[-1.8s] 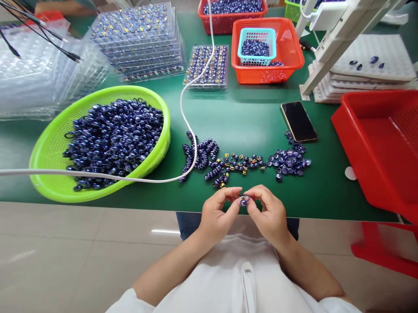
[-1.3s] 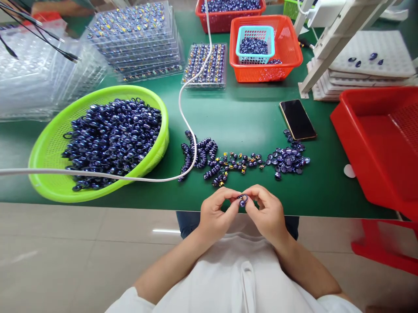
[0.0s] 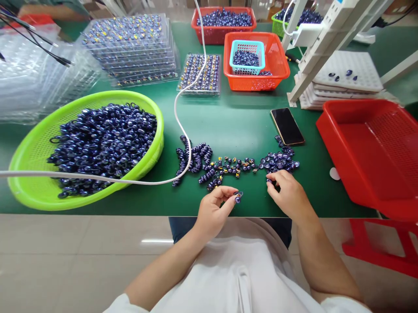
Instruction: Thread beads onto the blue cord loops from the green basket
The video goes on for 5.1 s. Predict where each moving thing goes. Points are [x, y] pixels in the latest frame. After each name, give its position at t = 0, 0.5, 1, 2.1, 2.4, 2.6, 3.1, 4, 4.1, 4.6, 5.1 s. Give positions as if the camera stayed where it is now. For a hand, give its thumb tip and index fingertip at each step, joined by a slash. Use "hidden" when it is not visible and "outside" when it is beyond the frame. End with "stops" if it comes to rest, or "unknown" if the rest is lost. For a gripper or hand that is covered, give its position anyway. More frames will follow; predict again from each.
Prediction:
blue loop with bead: [238, 197] [236, 197] [237, 197] [235, 199] [236, 200] [235, 200] [236, 201] [240, 207] stops
small blue bead cap: [268, 181] [271, 184] [269, 185] [238, 195] hidden hidden hidden hidden hidden hidden hidden
left hand: [237, 196]/[238, 195] [236, 195]/[236, 193] [239, 195]/[239, 193] [233, 198]/[235, 192] [234, 199]/[236, 193] [233, 199]/[237, 192] [234, 200]/[237, 192] [236, 206]/[238, 202] [235, 207]/[238, 204] [235, 203]/[242, 200] [240, 199]/[239, 203]
right hand: [271, 182]/[266, 179] [273, 184]/[269, 183] [270, 189]/[269, 189] [242, 197]/[242, 196] [242, 197]/[242, 196] [242, 199]/[242, 197] [241, 202]/[240, 199] [242, 204]/[236, 198] [242, 206]/[236, 200] [244, 202]/[239, 197] [244, 204]/[240, 194]

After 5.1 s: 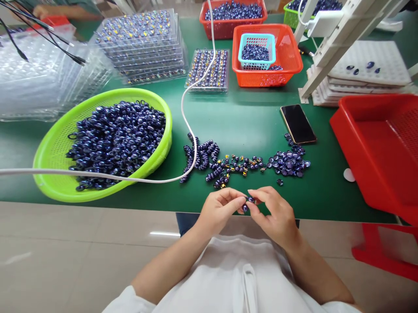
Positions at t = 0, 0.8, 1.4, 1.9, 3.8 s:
left hand: [248, 198]/[247, 202] [256, 219]/[256, 203] [250, 211]/[247, 193] [248, 203]/[244, 211] unknown
right hand: [252, 203]/[248, 193] [250, 212]/[243, 210] [248, 206]/[246, 205] [247, 207]/[246, 206] [245, 216]/[244, 216]

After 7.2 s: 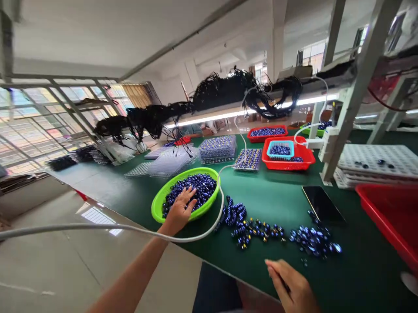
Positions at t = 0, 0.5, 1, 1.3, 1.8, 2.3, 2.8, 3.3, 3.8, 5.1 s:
blue and gold bead: hidden hidden hidden hidden hidden [283, 239] [277, 253] [283, 261] hidden [270, 266]
left hand: [195, 203]/[197, 193] [216, 238]/[217, 232] [216, 239]/[217, 232] [216, 238]/[216, 233] [218, 239]/[218, 234] [253, 256]/[257, 250] [271, 251]/[278, 254] [281, 257]/[282, 258] [279, 252]/[279, 253] [236, 245]/[239, 239]

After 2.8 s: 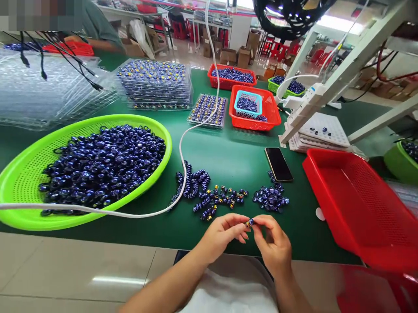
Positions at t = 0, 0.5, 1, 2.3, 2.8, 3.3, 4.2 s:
blue and gold bead: [250, 223] [258, 231] hidden [240, 232] [241, 231] [251, 239] [253, 234]
dark blue loop: hidden hidden hidden hidden [193, 214] [245, 229] [247, 225]
left hand: [248, 226]/[250, 222] [258, 230]/[254, 226] [256, 225]/[252, 223] [202, 220]/[205, 213] [197, 217]/[202, 209] [249, 236]/[249, 226] [248, 229]/[247, 223]
right hand: [256, 228]/[255, 223] [263, 234]/[263, 230] [256, 233]/[254, 221] [247, 233]/[244, 233] [246, 232]/[244, 233] [257, 243]/[256, 243] [259, 238]/[258, 238]

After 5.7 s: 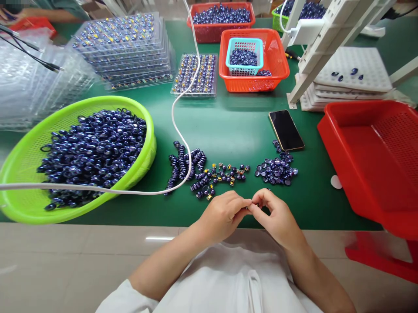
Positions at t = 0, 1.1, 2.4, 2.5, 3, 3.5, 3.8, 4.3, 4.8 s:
right hand: [251, 203]/[254, 207] [255, 214]/[253, 206] [256, 206]/[255, 208] [258, 207]/[255, 206] [260, 217]/[254, 215] [261, 213]/[256, 208] [262, 212]/[257, 209] [261, 214]/[257, 212] [259, 213]/[253, 209]

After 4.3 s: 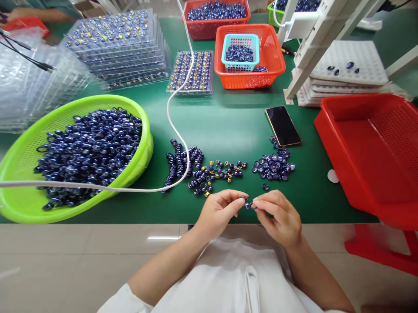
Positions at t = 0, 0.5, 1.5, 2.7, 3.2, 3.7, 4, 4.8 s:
blue and gold bead: [248, 205] [246, 209] [249, 207] [242, 198] [243, 197] [245, 201] [245, 201] [249, 207]
small blue bead cap: [265, 187] [265, 187] [265, 187] [265, 186] [249, 192] hidden hidden hidden
left hand: [246, 200]/[248, 199] [245, 204]/[251, 201] [246, 205]/[252, 199] [242, 195]/[244, 192] [245, 194]/[244, 191] [245, 197]/[245, 192] [245, 197]/[246, 192] [244, 204]/[250, 201]
right hand: [258, 209]/[253, 206] [256, 208]/[250, 204] [255, 205]/[252, 205] [268, 190]/[262, 188] [255, 200]/[250, 193] [252, 200]/[253, 199] [250, 199]/[250, 197] [248, 202]/[246, 195]

